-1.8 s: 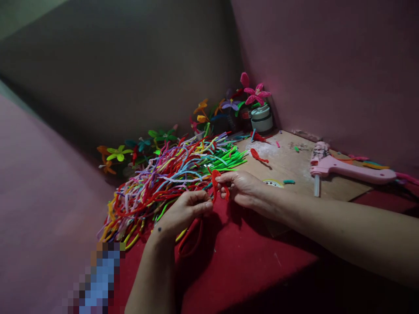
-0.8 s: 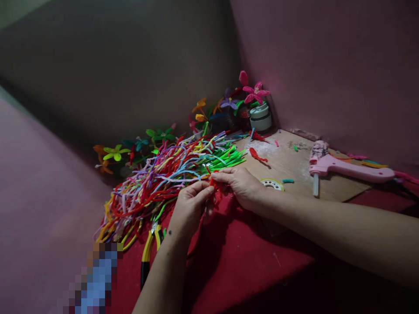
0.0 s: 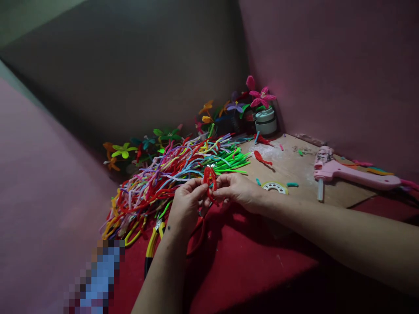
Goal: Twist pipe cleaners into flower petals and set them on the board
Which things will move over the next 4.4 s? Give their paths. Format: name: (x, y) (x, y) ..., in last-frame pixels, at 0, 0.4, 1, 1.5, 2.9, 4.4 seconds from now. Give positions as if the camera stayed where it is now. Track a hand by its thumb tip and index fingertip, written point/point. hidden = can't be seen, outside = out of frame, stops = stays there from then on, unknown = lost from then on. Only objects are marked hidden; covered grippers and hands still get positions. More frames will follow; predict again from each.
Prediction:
red pipe cleaner petal: (210, 180) (212, 177) (214, 178) (215, 178) (220, 188) (218, 182)
left hand: (210, 184)/(208, 185) (213, 186)/(212, 188) (220, 188)/(218, 186) (222, 189)/(218, 186) (214, 190)/(217, 189) (221, 189)/(214, 198)
right hand: (213, 195)/(214, 194) (215, 183)/(218, 183) (216, 183)/(218, 184) (217, 187)/(218, 189) (214, 178)/(221, 184) (216, 169)/(218, 184)

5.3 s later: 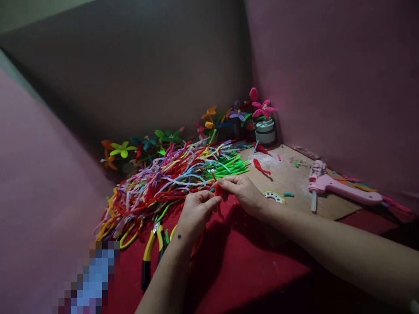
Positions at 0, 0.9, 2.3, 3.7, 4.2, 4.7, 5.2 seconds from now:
red pipe cleaner petal: (218, 190) (215, 186) (220, 188) (227, 181) (233, 175) (230, 173) (230, 172)
scissors with yellow and red handles: (195, 237) (195, 237) (195, 237) (195, 237) (195, 237) (200, 221) (195, 214)
left hand: (223, 197)/(220, 205) (219, 191)/(218, 198) (215, 195)/(217, 193) (231, 192)/(228, 203) (225, 215)/(222, 225) (192, 231)/(196, 221) (195, 220)/(198, 212)
right hand: (218, 182)/(218, 194) (218, 187)/(217, 182) (216, 192)/(222, 197) (221, 184)/(223, 186) (228, 174)/(232, 179) (227, 175)/(231, 176) (228, 175)/(232, 174)

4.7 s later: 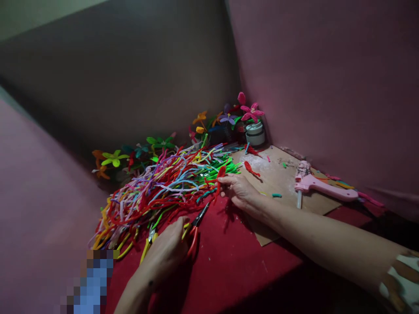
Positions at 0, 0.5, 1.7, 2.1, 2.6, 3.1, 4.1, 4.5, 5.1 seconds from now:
red pipe cleaner petal: (221, 178) (220, 177) (217, 188) (217, 190) (211, 192) (205, 195) (215, 161) (247, 175) (247, 175)
scissors with yellow and red handles: (194, 226) (189, 220) (207, 215) (208, 218) (201, 216) (204, 221) stops
left hand: (186, 236)/(190, 226) (189, 226)/(192, 217) (204, 216)/(202, 215) (200, 218)/(201, 218) (199, 211)/(200, 207) (208, 193)/(209, 197) (221, 160)/(221, 167) (227, 153)/(227, 156) (193, 208)/(197, 209)
right hand: (217, 180)/(221, 181) (219, 180)/(222, 179) (213, 195)/(220, 192) (212, 196)/(218, 195) (209, 200)/(215, 202) (210, 206)/(214, 210) (208, 198)/(210, 207) (210, 220)/(203, 226) (210, 248)/(209, 251)

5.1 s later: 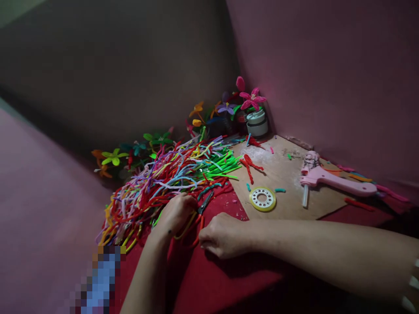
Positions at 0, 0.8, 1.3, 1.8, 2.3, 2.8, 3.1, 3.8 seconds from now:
long red pipe cleaner: hidden (191, 191) (210, 169) (214, 179) (213, 176) (220, 164) (219, 238) (230, 247)
left hand: (192, 205)/(197, 206) (184, 196)/(187, 192) (197, 202)/(202, 196) (199, 207)/(203, 210) (194, 201)/(196, 202) (198, 202)/(199, 204) (191, 194)/(191, 183) (195, 196)/(199, 196)
right hand: (208, 246)/(208, 249) (198, 198)/(194, 203) (208, 178)/(205, 180) (224, 157)/(225, 160) (230, 148)/(227, 148) (221, 159)/(214, 159) (205, 190)/(200, 198) (203, 205)/(202, 212)

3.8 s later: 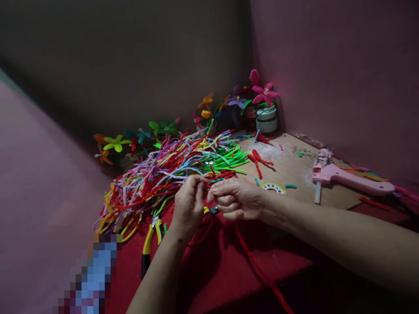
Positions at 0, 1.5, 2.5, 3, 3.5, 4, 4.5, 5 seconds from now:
long red pipe cleaner: (241, 237) (240, 235) (236, 183) (229, 171) (220, 166) (238, 149) (239, 137) (206, 164)
left hand: (204, 185)/(208, 185) (203, 181)/(205, 184) (234, 196)/(234, 205) (207, 193)/(204, 202) (189, 184)/(190, 191) (209, 186)/(214, 195) (215, 192)/(215, 200) (174, 180)/(173, 182)
right hand: (213, 194)/(213, 200) (211, 189)/(216, 192) (241, 144)/(245, 145) (258, 126)/(261, 128) (267, 118)/(265, 124) (212, 180)/(212, 184) (213, 180)/(214, 184) (234, 149)/(235, 149)

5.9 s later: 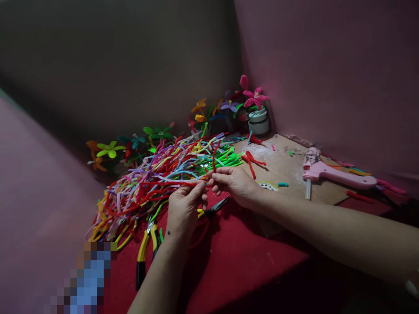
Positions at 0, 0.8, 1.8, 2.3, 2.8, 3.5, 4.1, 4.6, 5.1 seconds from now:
long red pipe cleaner: (211, 174) (201, 175) (189, 178) (192, 178) (194, 179) (191, 179) (196, 184) (200, 185) (204, 187)
left hand: (205, 183)/(207, 183) (206, 183)/(205, 183) (199, 182)/(198, 178) (203, 184)/(203, 184) (204, 183)/(201, 190) (202, 182)/(198, 189) (201, 183)/(196, 186) (205, 186)/(202, 188) (204, 184)/(204, 192)
right hand: (212, 176)/(209, 176) (208, 194)/(211, 203) (209, 188)/(206, 188) (205, 191)/(206, 191) (205, 193)/(209, 198) (207, 196)/(207, 198) (204, 195)/(210, 198) (206, 192)/(210, 197) (209, 193)/(209, 197)

